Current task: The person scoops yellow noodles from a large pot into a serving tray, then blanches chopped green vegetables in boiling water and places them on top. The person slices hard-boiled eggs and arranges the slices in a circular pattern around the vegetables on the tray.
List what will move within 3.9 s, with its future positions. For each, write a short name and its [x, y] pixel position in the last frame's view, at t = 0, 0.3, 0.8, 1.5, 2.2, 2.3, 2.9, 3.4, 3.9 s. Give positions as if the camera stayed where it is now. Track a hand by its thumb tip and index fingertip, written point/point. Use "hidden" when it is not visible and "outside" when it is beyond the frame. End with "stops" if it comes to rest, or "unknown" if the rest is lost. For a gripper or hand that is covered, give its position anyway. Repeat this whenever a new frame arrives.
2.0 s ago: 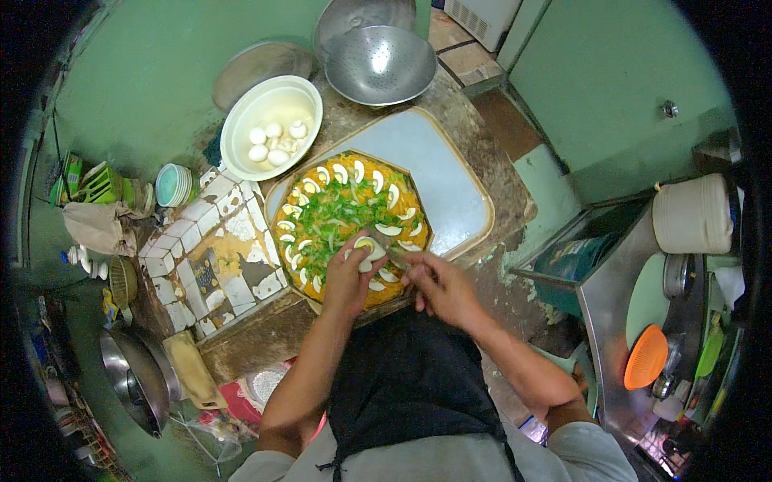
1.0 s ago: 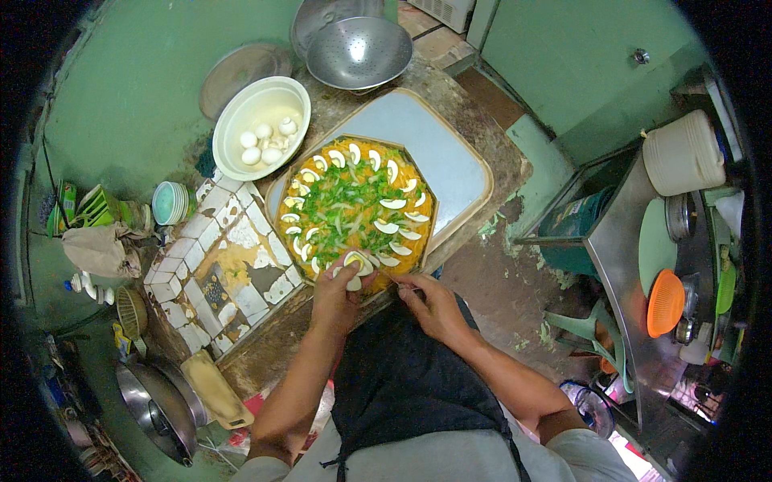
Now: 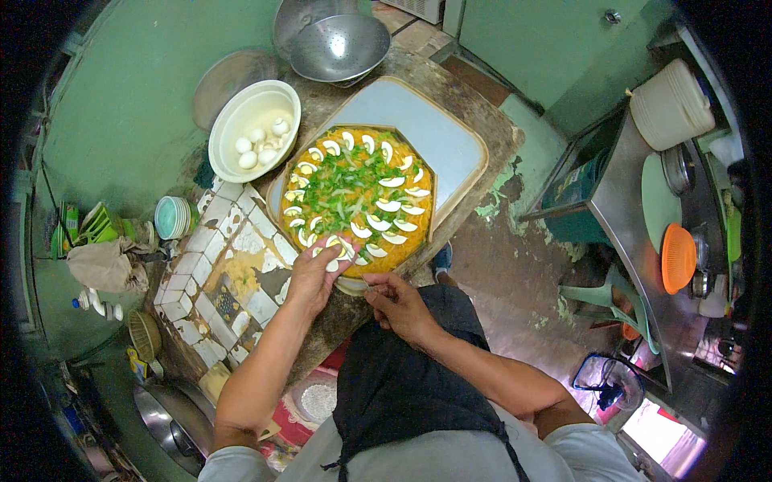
small kitchen knife: [358, 284] [348, 256] [329, 255] [377, 211] [372, 225] [365, 227] [347, 234] [336, 244] [359, 215]
cut hard-boiled egg: [338, 251] [322, 239] [308, 235] [350, 220] [342, 227] [341, 229] [325, 229] [309, 229] [328, 224]
left hand: [337, 244]/[340, 235] [325, 235]/[325, 223] [310, 232]/[311, 221] [351, 209]/[349, 202] [341, 218]/[341, 209] [342, 218]/[342, 209] [328, 218]/[330, 211] [310, 213]/[313, 207] [328, 203]/[331, 198]
right hand: [370, 294]/[366, 280] [355, 274]/[352, 262] [330, 272]/[330, 262] [399, 226]/[392, 218] [385, 238]/[379, 233] [380, 249]/[375, 242] [357, 261]/[354, 249] [334, 247]/[332, 238] [370, 224]/[364, 218]

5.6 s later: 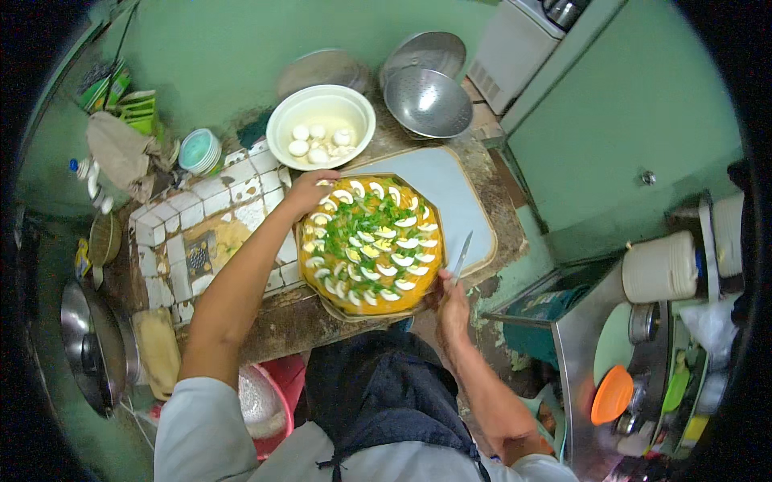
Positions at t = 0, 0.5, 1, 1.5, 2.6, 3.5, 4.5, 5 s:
small kitchen knife: [460, 261] [376, 161] [368, 144] [407, 296] [417, 299] [396, 295] [366, 312] [343, 308]
cut hard-boiled egg: [323, 183] [326, 329] [339, 337] [387, 273] [389, 280] [370, 284] [352, 285] [340, 273]
left hand: [334, 190]/[341, 178] [321, 321]/[314, 308] [335, 326]/[339, 314] [384, 276]/[386, 262] [388, 279]/[390, 268] [370, 284]/[372, 274] [350, 282]/[356, 272] [340, 271]/[346, 263]
right hand: [446, 282]/[438, 274] [383, 174]/[389, 174] [382, 165]/[381, 158] [425, 316]/[421, 301] [432, 313]/[425, 300] [411, 315]/[408, 301] [371, 333]/[371, 319] [352, 324]/[350, 315]

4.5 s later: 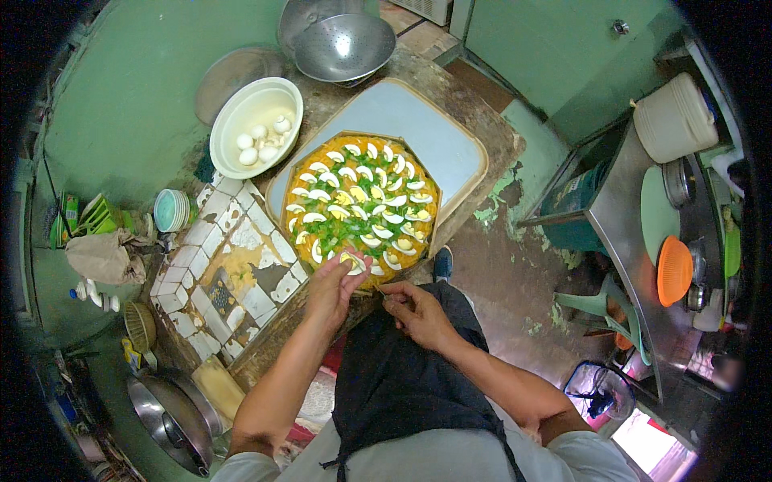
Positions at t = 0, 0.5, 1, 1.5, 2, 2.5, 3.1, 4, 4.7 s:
small kitchen knife: [375, 284] [351, 291] [341, 274] [326, 262] [341, 257] [355, 255] [424, 216] [371, 42] [373, 44]
cut hard-boiled egg: [352, 263] [336, 256] [321, 246] [310, 234] [323, 234] hidden hidden hidden hidden
left hand: [348, 262]/[352, 249] [334, 256]/[338, 244] [321, 247]/[326, 237] [306, 232]/[312, 224] [315, 233]/[323, 224] [329, 236]/[336, 229] [355, 223]/[342, 211] [306, 279]/[322, 276] [301, 265]/[313, 259]
right hand: [387, 304]/[384, 289] [365, 303]/[361, 294] [348, 290]/[343, 282] [326, 278]/[326, 268] [344, 270]/[342, 262] [367, 273]/[363, 261] [440, 239]/[430, 228] [360, 48]/[357, 41] [377, 135]/[387, 152]

